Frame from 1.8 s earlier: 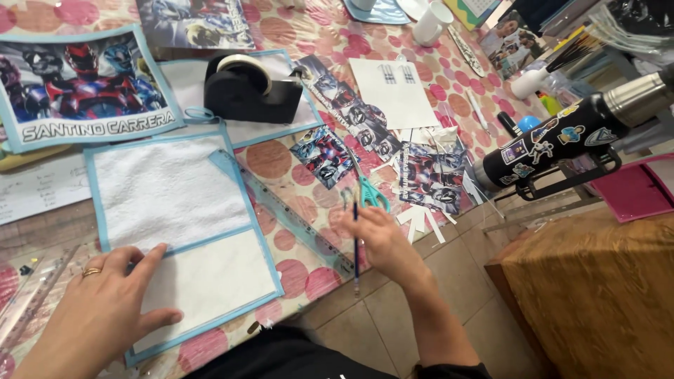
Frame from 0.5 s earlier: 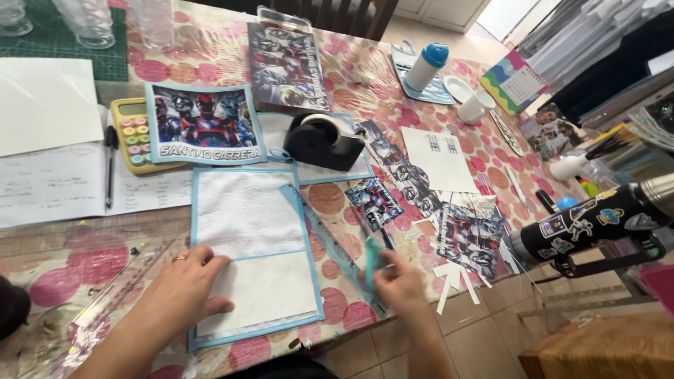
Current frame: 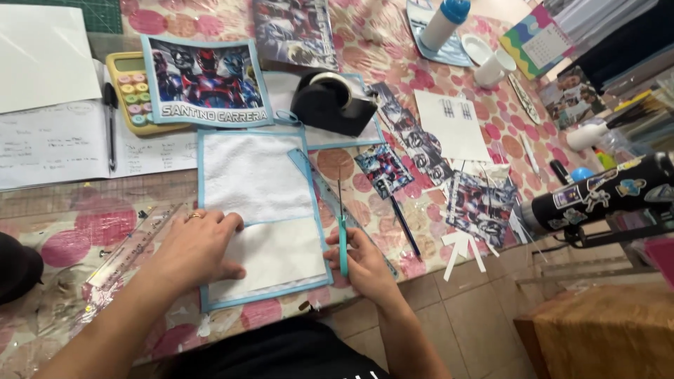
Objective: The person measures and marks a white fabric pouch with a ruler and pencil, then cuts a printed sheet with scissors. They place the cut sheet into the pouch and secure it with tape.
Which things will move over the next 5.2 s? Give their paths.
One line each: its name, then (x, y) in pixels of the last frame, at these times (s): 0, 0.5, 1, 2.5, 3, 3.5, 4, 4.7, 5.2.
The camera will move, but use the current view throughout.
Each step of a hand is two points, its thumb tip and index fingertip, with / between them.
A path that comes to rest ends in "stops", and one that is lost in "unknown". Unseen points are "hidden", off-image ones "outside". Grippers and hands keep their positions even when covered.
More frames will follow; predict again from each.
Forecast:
teal-handled scissors: (343, 230) (366, 213) (377, 212) (353, 265) (354, 264) (354, 265) (353, 265) (358, 264) (361, 267)
printed sheet with white back: (269, 258) (292, 217) (287, 209) (262, 209) (263, 209) (263, 209) (263, 209) (272, 219) (279, 229)
left hand: (241, 274)/(237, 231) (252, 236)/(236, 171) (267, 246)/(271, 228) (242, 251)/(235, 217) (242, 252)/(235, 218) (243, 252)/(234, 219) (243, 252)/(233, 219) (250, 262)/(242, 229) (253, 268)/(248, 236)
right hand: (332, 249)/(333, 236) (332, 235)/(358, 212) (341, 231)/(362, 205) (351, 297)/(337, 300) (350, 297)/(338, 302) (344, 297)/(339, 304) (339, 295)/(342, 308) (339, 291)/(343, 305) (341, 288)/(345, 302)

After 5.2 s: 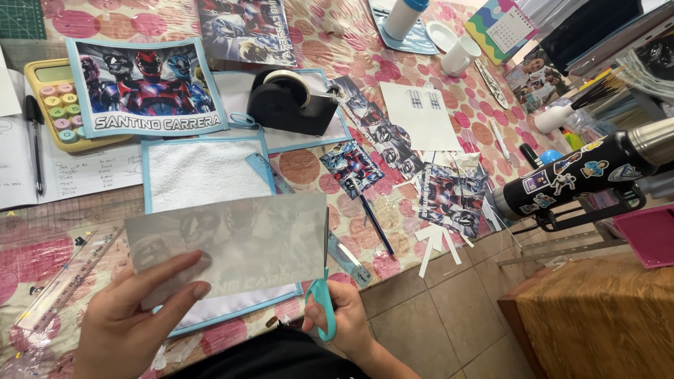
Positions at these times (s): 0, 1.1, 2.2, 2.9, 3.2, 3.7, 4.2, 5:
teal-handled scissors: (323, 280) (335, 284) (373, 240) (322, 273) (305, 282) (311, 282) stops
printed sheet with white back: (230, 247) (250, 254) (251, 208) (241, 203) (226, 179) (239, 186) (244, 190) (245, 191)
left hand: (201, 294)/(192, 259) (220, 296)/(213, 260) (277, 286)/(263, 238) (251, 238)/(251, 199) (247, 236)/(228, 179) (253, 248)/(236, 185) (259, 252)/(241, 189) (260, 254)/(244, 191)
right hand: (305, 304)/(311, 317) (315, 295)/(317, 303) (318, 245)/(347, 221) (314, 312)/(299, 302) (306, 324)/(291, 321) (311, 323)/(300, 323) (313, 323)/(302, 325) (316, 325)/(303, 327)

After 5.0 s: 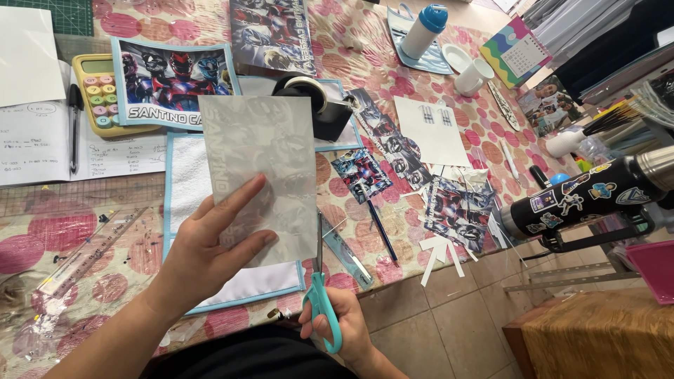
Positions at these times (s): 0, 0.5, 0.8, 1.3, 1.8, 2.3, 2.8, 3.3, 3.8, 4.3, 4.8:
teal-handled scissors: (318, 278) (318, 277) (317, 278) (323, 278) (324, 280) (328, 282) (336, 283) (339, 281) (341, 283) (339, 287) (341, 288)
printed sheet with white back: (259, 180) (259, 179) (258, 181) (270, 196) (269, 199) (278, 211) (286, 223) (290, 229) (293, 233) (291, 252) (290, 262)
left hand: (268, 241)/(258, 180) (267, 242)/(256, 180) (267, 242)/(256, 181) (273, 256)/(264, 197) (274, 260)/(266, 201) (280, 270)/(272, 210) (285, 282)/(281, 222) (286, 286)/(285, 226) (288, 291)/(288, 230) (283, 262)/(291, 212) (282, 272)/(289, 221)
right hand: (315, 316)/(302, 321) (306, 314)/(303, 321) (302, 313)/(303, 323) (304, 315)/(306, 321) (304, 312)/(307, 321) (306, 308)/(309, 317) (310, 306)/(314, 315) (309, 308)/(313, 311) (312, 310)/(313, 313) (305, 312)/(312, 309) (307, 307)/(308, 305)

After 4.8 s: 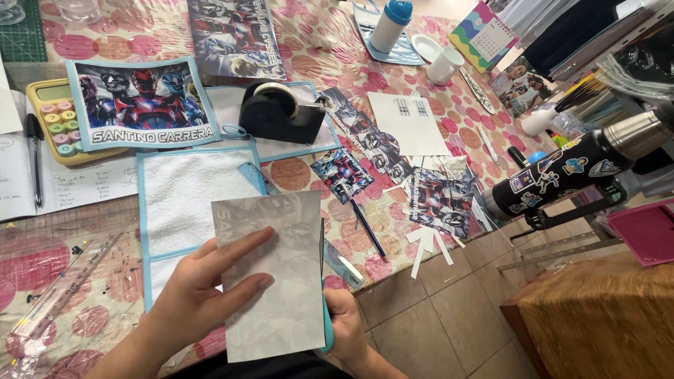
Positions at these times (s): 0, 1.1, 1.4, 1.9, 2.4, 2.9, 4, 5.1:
teal-handled scissors: (325, 295) (341, 290) (353, 285) (369, 278) (409, 217) (409, 209) stops
printed sheet with white back: (271, 275) (297, 289) (317, 281) (339, 272) (296, 245) (89, 288) (220, 276) (220, 272)
translucent blue ruler: (337, 261) (337, 261) (337, 261) (337, 261) (337, 261) (295, 206) (316, 192) (316, 192)
left hand: (264, 285)/(266, 233) (290, 295)/(297, 246) (310, 286)/(319, 240) (332, 276)/(342, 234) (286, 255)/(285, 209) (91, 297)/(38, 268) (156, 310)/(158, 284) (172, 306)/(177, 282)
right hand: (296, 316)/(297, 313) (315, 307)/(309, 302) (328, 301)/(326, 301) (347, 289)/(350, 295) (400, 235)/(403, 239) (332, 238)/(327, 228) (280, 262)/(282, 241) (276, 257)/(274, 252)

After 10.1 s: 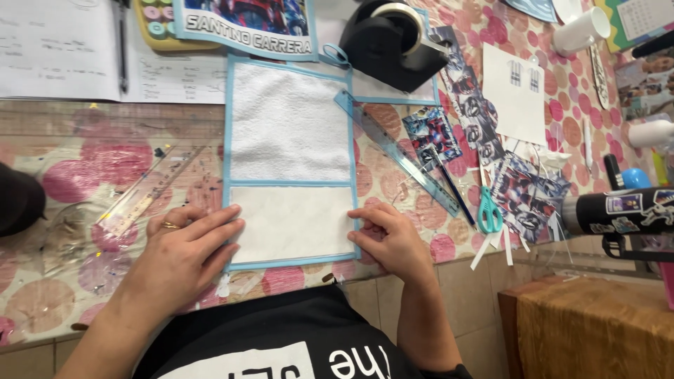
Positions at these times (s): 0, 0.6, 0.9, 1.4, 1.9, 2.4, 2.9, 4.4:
piece of clear tape: hidden hidden hidden (446, 40) (451, 76) (387, 128) (263, 192) hidden
left hand: (235, 249)/(243, 227) (239, 236)/(245, 219) (355, 128)/(377, 92) (390, 45)/(417, 29) (394, 63)/(426, 47) (268, 201)/(281, 176) (255, 238)/(259, 211) (356, 131)/(379, 83)
right hand: (352, 234)/(349, 216) (355, 230)/(355, 215) (449, 77)/(448, 71) (454, 44)/(454, 52) (451, 80)/(452, 78) (391, 156)/(389, 136) (270, 191)/(275, 191) (453, 46)/(455, 42)

